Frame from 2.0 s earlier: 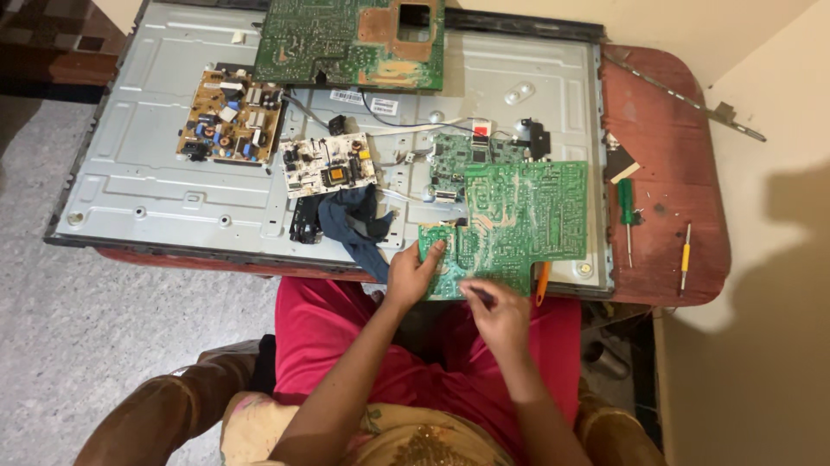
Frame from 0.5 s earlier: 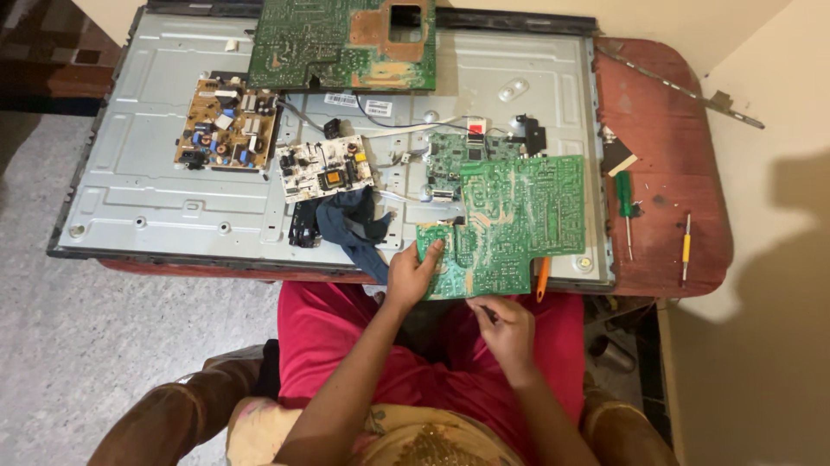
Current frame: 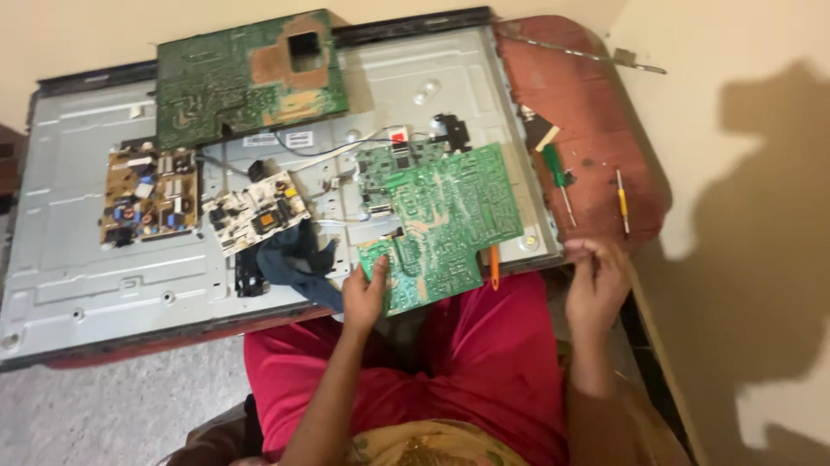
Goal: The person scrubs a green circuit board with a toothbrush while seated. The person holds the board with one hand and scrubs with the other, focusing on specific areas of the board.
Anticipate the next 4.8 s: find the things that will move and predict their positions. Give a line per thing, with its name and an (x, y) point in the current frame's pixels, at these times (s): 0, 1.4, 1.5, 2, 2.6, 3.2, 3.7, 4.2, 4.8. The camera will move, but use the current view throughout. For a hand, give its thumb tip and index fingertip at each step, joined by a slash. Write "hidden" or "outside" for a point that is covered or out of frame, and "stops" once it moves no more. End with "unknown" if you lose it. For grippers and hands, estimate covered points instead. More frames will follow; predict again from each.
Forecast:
orange toothbrush: (494, 256) (451, 321) (451, 294) (461, 320) (447, 320) (445, 282) (459, 301) (566, 214) (501, 254)
thin dark-handled metal scraper: (590, 258) hidden hidden hidden hidden hidden hidden hidden (542, 249)
right hand: (583, 250)/(576, 248) (480, 319)/(471, 311) (486, 298)/(478, 290) (491, 312)/(485, 305) (482, 309)/(472, 299) (478, 299)/(468, 291) (488, 305)/(480, 295) (573, 253)/(575, 240) (532, 241)/(536, 237)

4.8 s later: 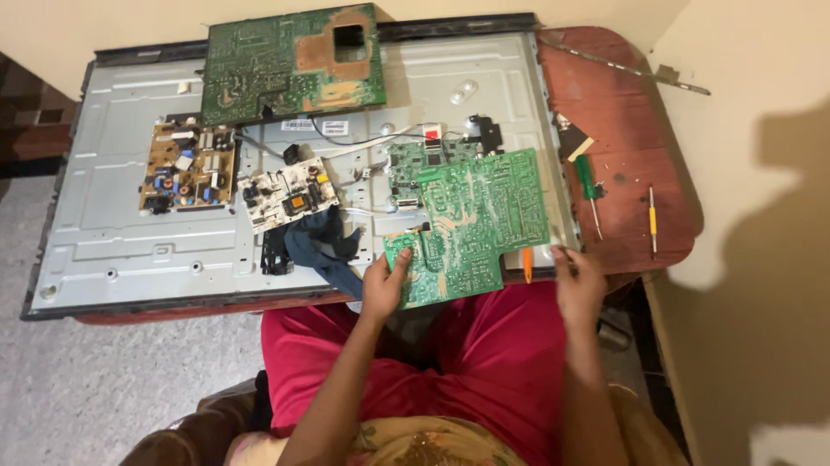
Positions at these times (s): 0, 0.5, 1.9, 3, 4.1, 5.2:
thin dark-handled metal scraper: (567, 258) (430, 282) (462, 284) (457, 301) (444, 301) (461, 299)
right hand: (557, 249)/(561, 245) (418, 281)/(424, 280) (443, 278)/(444, 270) (439, 294)/(439, 289) (427, 293)/(428, 286) (440, 290)/(439, 282)

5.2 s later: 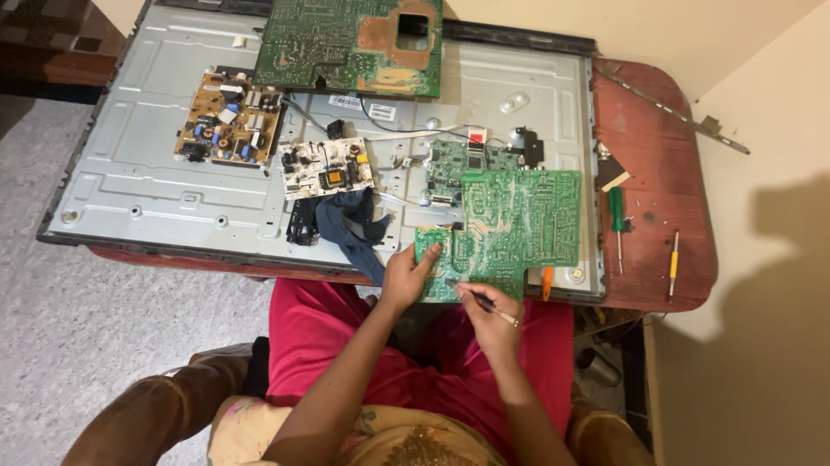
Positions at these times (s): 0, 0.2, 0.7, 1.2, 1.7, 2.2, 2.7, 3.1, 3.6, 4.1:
thin dark-handled metal scraper: (485, 303) (487, 300) (481, 298) (493, 296) (492, 292) (497, 290) (493, 292) (489, 307) (484, 301) (489, 291)

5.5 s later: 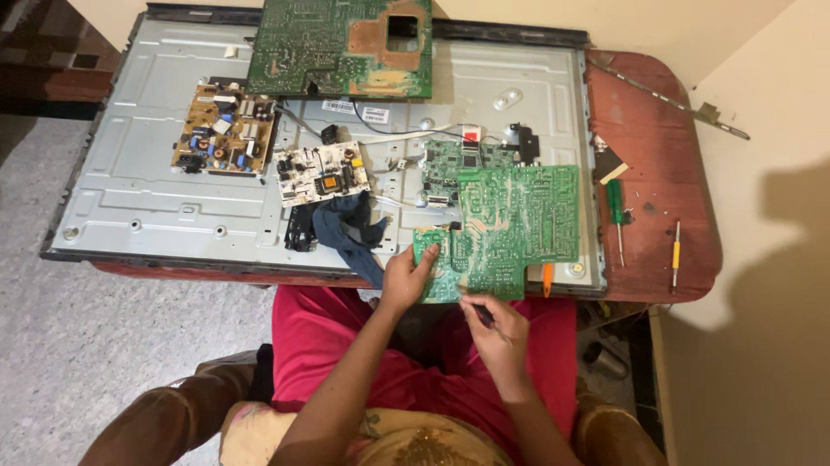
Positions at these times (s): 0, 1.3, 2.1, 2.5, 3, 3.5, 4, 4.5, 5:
thin dark-handled metal scraper: (485, 316) (483, 301) (483, 299) (484, 300) (480, 304) (481, 312) (481, 306) (462, 312) (470, 311)

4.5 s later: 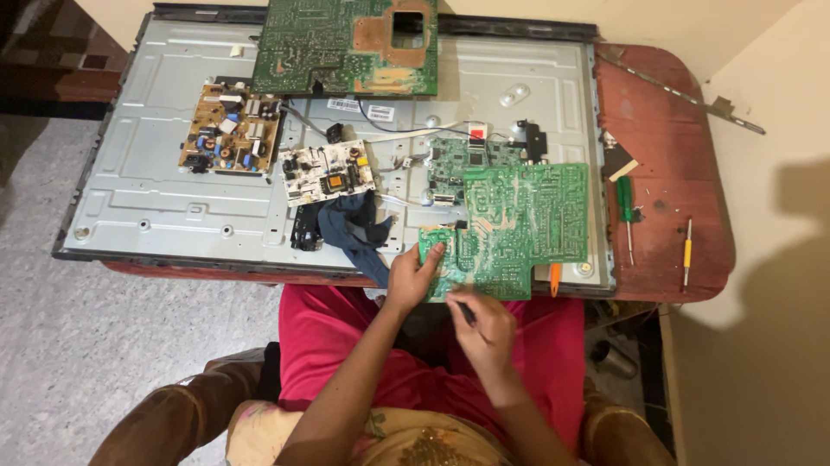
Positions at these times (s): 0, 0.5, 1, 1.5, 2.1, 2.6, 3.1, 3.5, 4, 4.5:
light green circuit board: (506, 230) (507, 231) (508, 230) (509, 231) (508, 231) (507, 230) (510, 230) (509, 230) (548, 250) (538, 243)
thin dark-handled metal scraper: (466, 311) (474, 309) (485, 308) (486, 311) (483, 314) (482, 312) (477, 310) (467, 313) (512, 329) (509, 324)
left hand: (440, 246)/(433, 257) (441, 246)/(435, 256) (441, 245)/(434, 256) (442, 247)/(437, 254) (442, 245)/(436, 256) (441, 245)/(435, 256) (442, 246)/(436, 257) (443, 246)/(435, 258) (474, 257)/(469, 261) (467, 257)/(464, 258)
right hand: (452, 298)/(456, 292) (457, 298)/(460, 290) (465, 295)/(469, 288) (470, 297)/(475, 291) (464, 301)/(467, 292) (464, 298)/(468, 291) (463, 297)/(465, 289) (451, 302)/(455, 296) (493, 310)/(501, 304) (489, 307)/(497, 301)

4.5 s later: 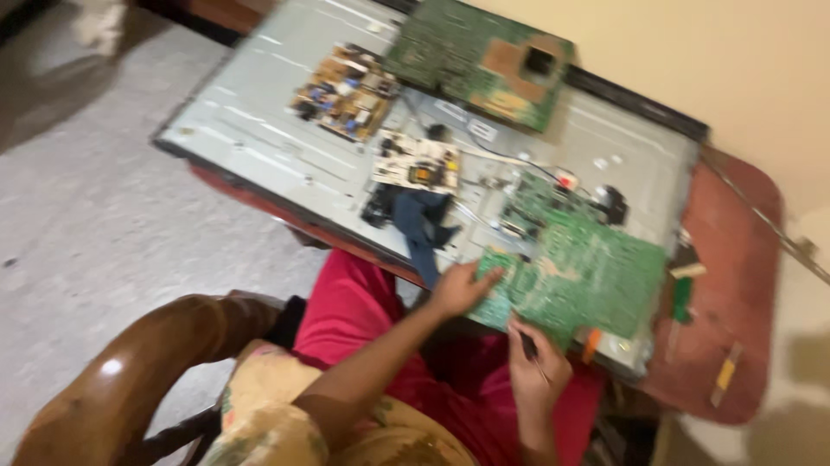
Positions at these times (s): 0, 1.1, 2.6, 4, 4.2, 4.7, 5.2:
light green circuit board: (572, 277) (534, 260) stops
thin dark-handled metal scraper: (529, 347) (496, 330) (495, 323) (493, 336) (493, 345) (495, 343) (519, 342)
left hand: (500, 273)/(492, 273) (465, 257)/(456, 264) stops
right hand: (513, 326)/(522, 322) (479, 309)/(486, 303) (477, 305)/(482, 299) (476, 320)/(479, 311) (478, 317)/(480, 307) (479, 321)/(482, 310) (493, 320)/(495, 308)

